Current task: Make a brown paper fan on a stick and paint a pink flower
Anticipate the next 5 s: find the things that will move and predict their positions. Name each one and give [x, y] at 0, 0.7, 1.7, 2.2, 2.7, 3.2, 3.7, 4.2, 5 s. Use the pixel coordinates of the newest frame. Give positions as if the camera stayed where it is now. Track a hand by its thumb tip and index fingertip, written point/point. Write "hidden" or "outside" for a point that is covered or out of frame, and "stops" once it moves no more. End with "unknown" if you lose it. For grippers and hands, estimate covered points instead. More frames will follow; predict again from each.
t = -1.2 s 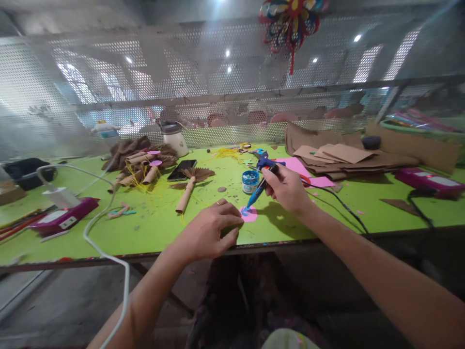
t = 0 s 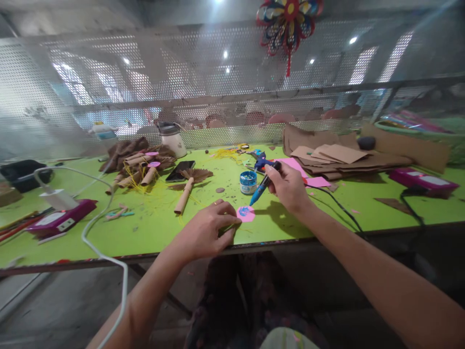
blue and black pen: [264, 185] [267, 181] [270, 177] [272, 174] [272, 174] [270, 177] [268, 177] [255, 166] [254, 170]
left hand: [234, 229]/[245, 226] [234, 214]/[232, 218] [253, 220]/[242, 218] [252, 217]/[240, 217] unknown
right hand: [266, 167]/[270, 178] [271, 162]/[274, 174] [276, 159]/[278, 171] [276, 158]/[278, 170] [277, 158]/[279, 170] [275, 159]/[277, 170] [276, 159]/[276, 169] [250, 162]/[255, 166] [247, 214]/[253, 215]

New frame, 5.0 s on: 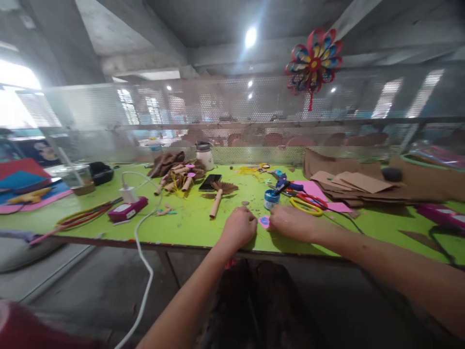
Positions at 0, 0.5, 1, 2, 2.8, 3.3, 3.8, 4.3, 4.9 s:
left hand: [254, 220]/[255, 225] [257, 221]/[259, 226] [257, 219]/[259, 226] [258, 218]/[259, 224] [253, 208]/[250, 206] [256, 204]/[250, 202] [260, 199]/[257, 197] [257, 206]/[252, 202] [255, 211]/[251, 204]
right hand: [271, 225]/[275, 227] [275, 225]/[275, 229] [274, 226]/[275, 230] [272, 220]/[276, 223] [268, 224]/[272, 221] [269, 221]/[270, 221] [269, 221]/[272, 223] [274, 218]/[279, 220] [271, 214]/[268, 210]

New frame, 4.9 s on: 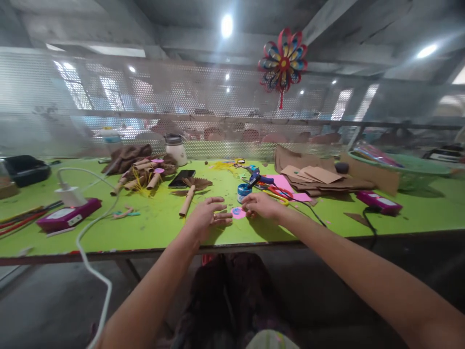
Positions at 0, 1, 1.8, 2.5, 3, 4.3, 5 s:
pink paper flower cutout: [238, 212] [241, 205] [236, 202] [223, 197] [231, 201] [246, 220] [246, 221]
triangular brown paper scrap: [357, 218] [357, 218] [354, 215] [292, 217] [240, 219] hidden hidden
left hand: [227, 208]/[223, 201] [241, 219]/[241, 219] [235, 208]/[232, 214] [221, 203]/[219, 207] [229, 207]/[229, 212] [238, 217]/[237, 221] [246, 230]/[245, 228]
right hand: [244, 210]/[241, 206] [247, 206]/[248, 195] [351, 210]/[359, 216] [286, 200]/[278, 202] [253, 220]/[247, 220] [254, 226]/[252, 230] [251, 230]/[247, 227]

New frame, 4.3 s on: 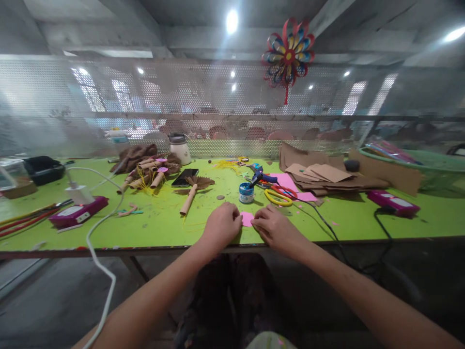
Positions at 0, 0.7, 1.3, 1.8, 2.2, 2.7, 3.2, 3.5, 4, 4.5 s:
blue and black pen: [254, 180] [254, 180] [254, 180] [254, 180] [254, 180] [250, 178] [252, 175] [269, 170] [259, 197] [259, 198]
left hand: [239, 216]/[238, 220] [246, 229]/[245, 228] [244, 227]/[243, 228] [243, 228]/[240, 228] [240, 225]/[240, 229] [238, 226]/[239, 228] [241, 226]/[242, 226] [242, 225]/[242, 226] [243, 226]/[243, 228] [242, 229]/[242, 231]
right hand: [255, 226]/[253, 230] [251, 230]/[248, 226] [249, 232]/[244, 224] [254, 228]/[248, 225] [265, 210]/[261, 210] [242, 176]/[246, 178] [251, 170]/[254, 174] [272, 162]/[274, 168] [260, 188]/[264, 191] [259, 191]/[264, 195]

